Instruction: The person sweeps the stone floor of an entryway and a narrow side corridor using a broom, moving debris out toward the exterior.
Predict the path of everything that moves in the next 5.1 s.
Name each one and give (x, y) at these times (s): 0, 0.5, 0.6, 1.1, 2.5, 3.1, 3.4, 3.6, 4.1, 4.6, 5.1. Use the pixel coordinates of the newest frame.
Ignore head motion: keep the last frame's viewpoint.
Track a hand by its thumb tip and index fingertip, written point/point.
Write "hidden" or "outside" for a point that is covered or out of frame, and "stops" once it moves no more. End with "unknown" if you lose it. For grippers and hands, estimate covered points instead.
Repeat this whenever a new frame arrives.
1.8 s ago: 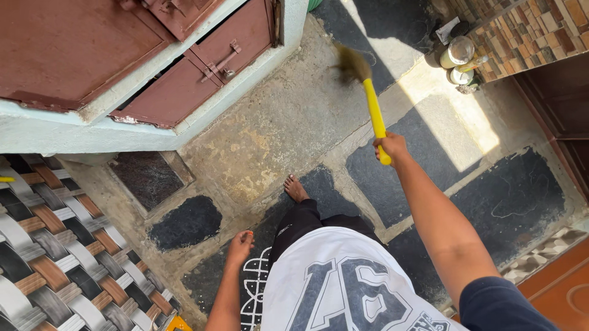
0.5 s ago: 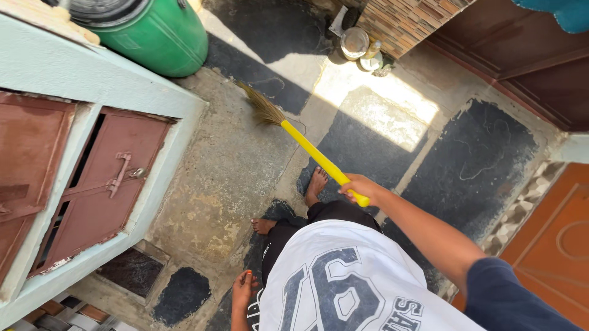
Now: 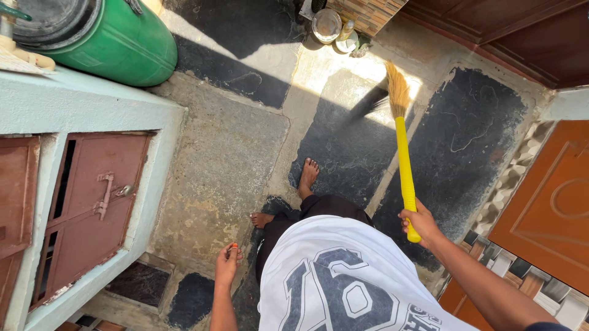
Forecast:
grass broom with yellow handle: (403, 152) (335, 154) (337, 160) (260, 127) (237, 122) (229, 48) (213, 83) (178, 40) (249, 3) outside (257, 38)
left hand: (236, 243)/(235, 239) (236, 261)/(233, 258) (236, 262)/(234, 258) (235, 265)/(234, 261) (228, 245)/(228, 242) (193, 231)/(196, 228) (194, 228)/(197, 227) (196, 231)/(199, 229) (248, 187)/(250, 188) (296, 169)/(299, 171) (296, 165)/(297, 167)
right hand: (400, 216)/(400, 198) (376, 229)/(371, 206) (371, 233)/(367, 212) (274, 176)/(277, 171) (304, 146)/(298, 138) (236, 117)/(241, 114) (211, 139)/(217, 137) (214, 105)/(219, 103) (251, 41)/(244, 51) outside (336, 24)/(342, 20)

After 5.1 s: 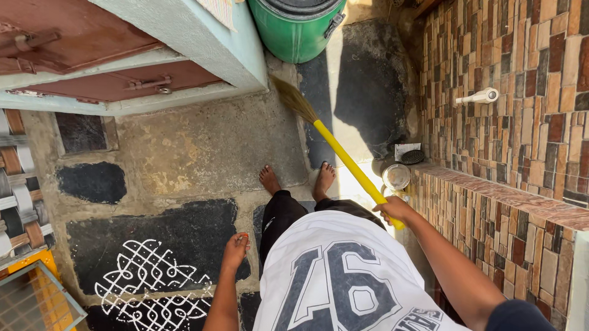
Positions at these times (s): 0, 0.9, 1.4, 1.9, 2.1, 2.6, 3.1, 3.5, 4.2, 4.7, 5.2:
grass broom with yellow handle: (335, 147) (356, 148) (373, 108) (392, 131) (372, 133) (387, 66) (416, 63) (395, 41) (393, 15) (369, 27) (396, 61)
left hand: (249, 233)/(248, 231) (293, 173)/(300, 171) (282, 188)/(289, 184) (317, 186)/(319, 183) (341, 182)/(340, 178) (313, 157)/(316, 157) (302, 139)/(305, 138) (288, 128)/(292, 131) (274, 107)/(276, 109) (264, 106)/(268, 110) (257, 115)/(260, 117)
right hand: (373, 210)/(378, 211) (383, 200)/(385, 199) (382, 148)/(384, 148) (353, 180)/(354, 181) (352, 170)/(354, 172) (374, 141)/(377, 142) (396, 120)/(401, 121) (403, 103)/(406, 104) (389, 76)/(393, 78) (361, 105)/(364, 105) (349, 96)/(352, 101)

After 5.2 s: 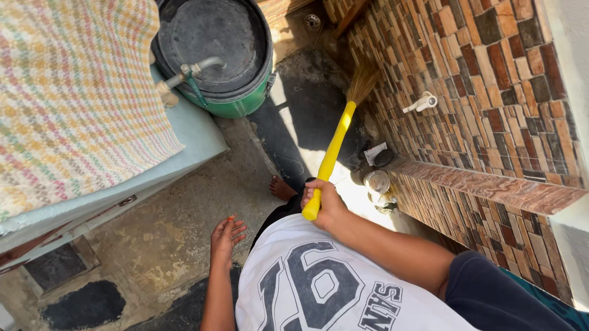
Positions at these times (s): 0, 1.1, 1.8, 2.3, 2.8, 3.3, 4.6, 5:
grass broom with yellow handle: (339, 136) (340, 143) (380, 158) (372, 151) (338, 132) (350, 194) outside (293, 306)
left hand: (231, 220)/(234, 216) (238, 211)/(242, 209) (234, 225)/(238, 222) (239, 211)/(241, 209) (239, 242)/(242, 238) (258, 270)/(265, 262) outside outside/(316, 330)
right hand: (310, 180)/(315, 183) (336, 189)/(338, 189) (363, 212)/(367, 215) (378, 226)/(380, 224) (357, 180)/(359, 181) (360, 226)/(363, 226) outside/(334, 318) outside

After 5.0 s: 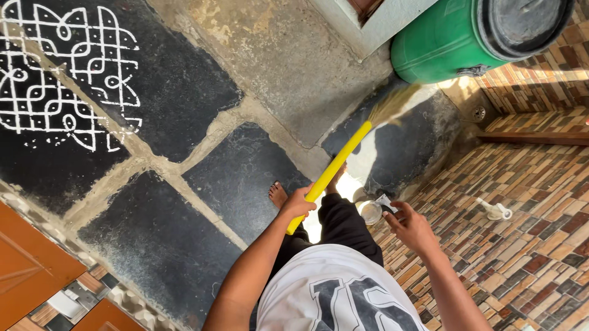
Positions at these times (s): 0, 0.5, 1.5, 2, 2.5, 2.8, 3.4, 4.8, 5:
grass broom with yellow handle: (348, 150) (235, 144) (298, 135) (288, 175) (384, 156) (345, 201) (411, 180) (229, 120) (193, 143)
left hand: (313, 206)/(313, 181) (256, 209)/(248, 208) (306, 224)/(293, 201) (307, 231)/(297, 215) (348, 246)/(338, 223) (307, 230)/(301, 219) (291, 231)/(287, 222) (181, 218)/(184, 214) (181, 204)/(184, 201)
right hand: (386, 215)/(393, 205) (377, 229)/(385, 217) (387, 241)/(389, 234) (373, 234)/(371, 235) (361, 206)/(363, 205) (367, 246)/(367, 244) (388, 211)/(389, 213) (261, 177)/(268, 180) (255, 171)/(270, 167)

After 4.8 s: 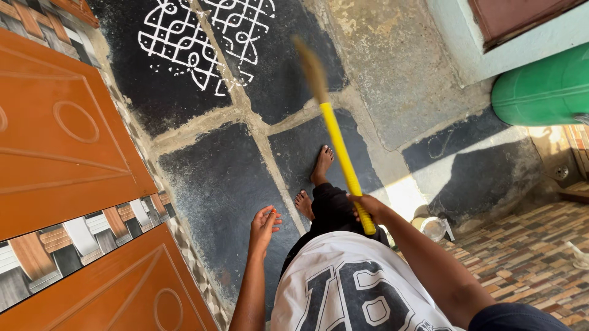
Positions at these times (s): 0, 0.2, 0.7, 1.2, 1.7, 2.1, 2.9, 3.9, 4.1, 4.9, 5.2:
grass broom with yellow handle: (336, 136) (293, 145) (362, 87) (431, 62) (313, 81) (349, 40) (281, 35) (391, 54) (369, 62) (469, 142) (388, 75)
left hand: (274, 211)/(273, 207) (278, 198)/(277, 196) (280, 155)/(277, 156) (285, 130)/(282, 132) (289, 116)/(285, 117) (279, 115)/(275, 118) (259, 101)/(256, 104) (238, 95)/(237, 96) (250, 94)/(250, 94) (283, 114)/(280, 114) (271, 101)/(268, 101)
right hand: (349, 197)/(353, 202) (342, 189)/(355, 189) (387, 151)/(399, 156) (392, 108)/(392, 114) (350, 116)/(354, 122) (365, 88)/(366, 88) (308, 94)/(313, 82) (348, 106)/(355, 106) (350, 108)/(362, 111) (406, 154)/(406, 157) (365, 138)/(369, 136)

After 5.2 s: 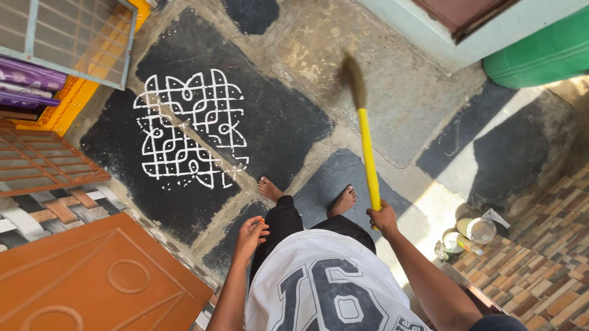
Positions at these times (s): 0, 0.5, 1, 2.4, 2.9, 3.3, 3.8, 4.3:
grass broom with yellow handle: (365, 139) (222, 157) (268, 95) (370, 157) (395, 244) (343, 250) (348, 165) (321, 50)
left hand: (262, 222)/(261, 217) (226, 205)/(227, 200) (208, 201)/(211, 198) (273, 168)/(276, 166) (307, 177)/(312, 175) (302, 158)/(307, 159) (293, 117)/(298, 120) (258, 103)/(263, 106)
right hand: (368, 212)/(372, 204) (279, 199)/(277, 178) (278, 163)/(287, 147) (326, 227)/(345, 218) (330, 247)/(335, 251) (312, 231)/(303, 215) (315, 157)/(304, 149) (261, 131)/(264, 136)

